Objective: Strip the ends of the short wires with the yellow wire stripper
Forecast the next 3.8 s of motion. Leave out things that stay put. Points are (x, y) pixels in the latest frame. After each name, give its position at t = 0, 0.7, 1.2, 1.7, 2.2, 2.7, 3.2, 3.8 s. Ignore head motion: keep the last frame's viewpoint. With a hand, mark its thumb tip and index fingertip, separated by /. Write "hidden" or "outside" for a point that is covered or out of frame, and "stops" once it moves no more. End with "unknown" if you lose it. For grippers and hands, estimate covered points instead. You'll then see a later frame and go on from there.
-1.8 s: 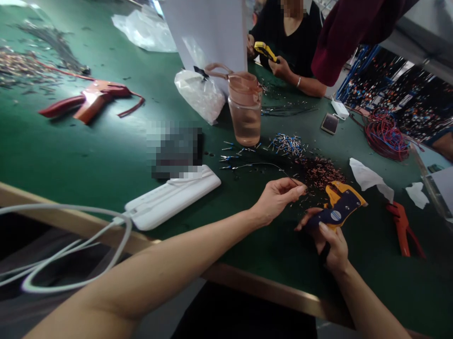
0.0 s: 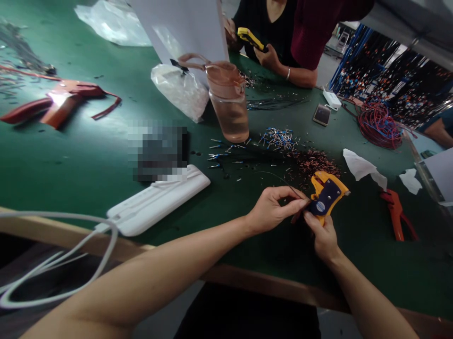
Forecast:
yellow and blue wire stripper: (325, 200) (329, 195) (320, 198) (318, 202) (318, 207) (320, 207) (322, 198) (321, 200)
short black wire: (279, 178) (270, 167) (263, 156) (263, 159) (263, 161) (262, 160) (263, 166) (274, 176)
left hand: (308, 202)/(308, 206) (302, 189)/(298, 194) (298, 177)/(293, 182) (298, 179)/(294, 185) (299, 180)/(294, 187) (297, 178)/(292, 185) (299, 183)/(295, 187) (308, 200)/(303, 205)
right hand: (302, 211)/(299, 223) (313, 208)/(307, 210) (312, 220)/(300, 218) (309, 227)/(293, 218) (301, 226)/(295, 227) (304, 223)/(300, 226) (308, 215)/(300, 206) (299, 217)/(293, 217)

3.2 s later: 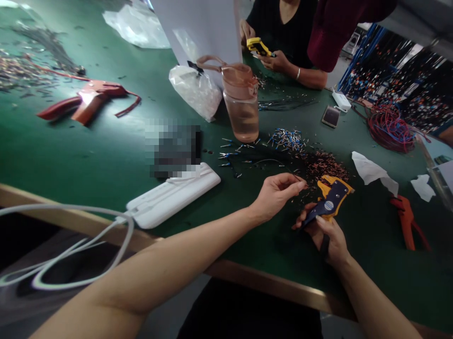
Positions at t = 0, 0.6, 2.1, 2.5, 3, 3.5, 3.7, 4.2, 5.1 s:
yellow and blue wire stripper: (331, 202) (329, 203) (347, 202) (326, 200) (324, 208) (324, 211) (324, 211) (325, 211) (336, 203)
short black wire: (273, 167) (283, 177) (283, 178) (272, 157) (274, 164) (275, 165) (276, 165) (275, 165) (271, 165)
left hand: (308, 185)/(304, 189) (318, 202)/(311, 208) (317, 201)/(311, 201) (307, 180)/(298, 185) (309, 184)/(301, 188) (309, 185)/(302, 189) (309, 186)/(302, 188) (309, 188)/(303, 189) (304, 179)/(301, 181)
right hand: (317, 218)/(308, 208) (307, 219)/(301, 218) (330, 214)/(321, 208) (319, 220)/(304, 212) (315, 230)/(298, 224) (315, 231)/(297, 227) (315, 229)/(295, 228) (315, 225)/(299, 230) (321, 214)/(310, 214)

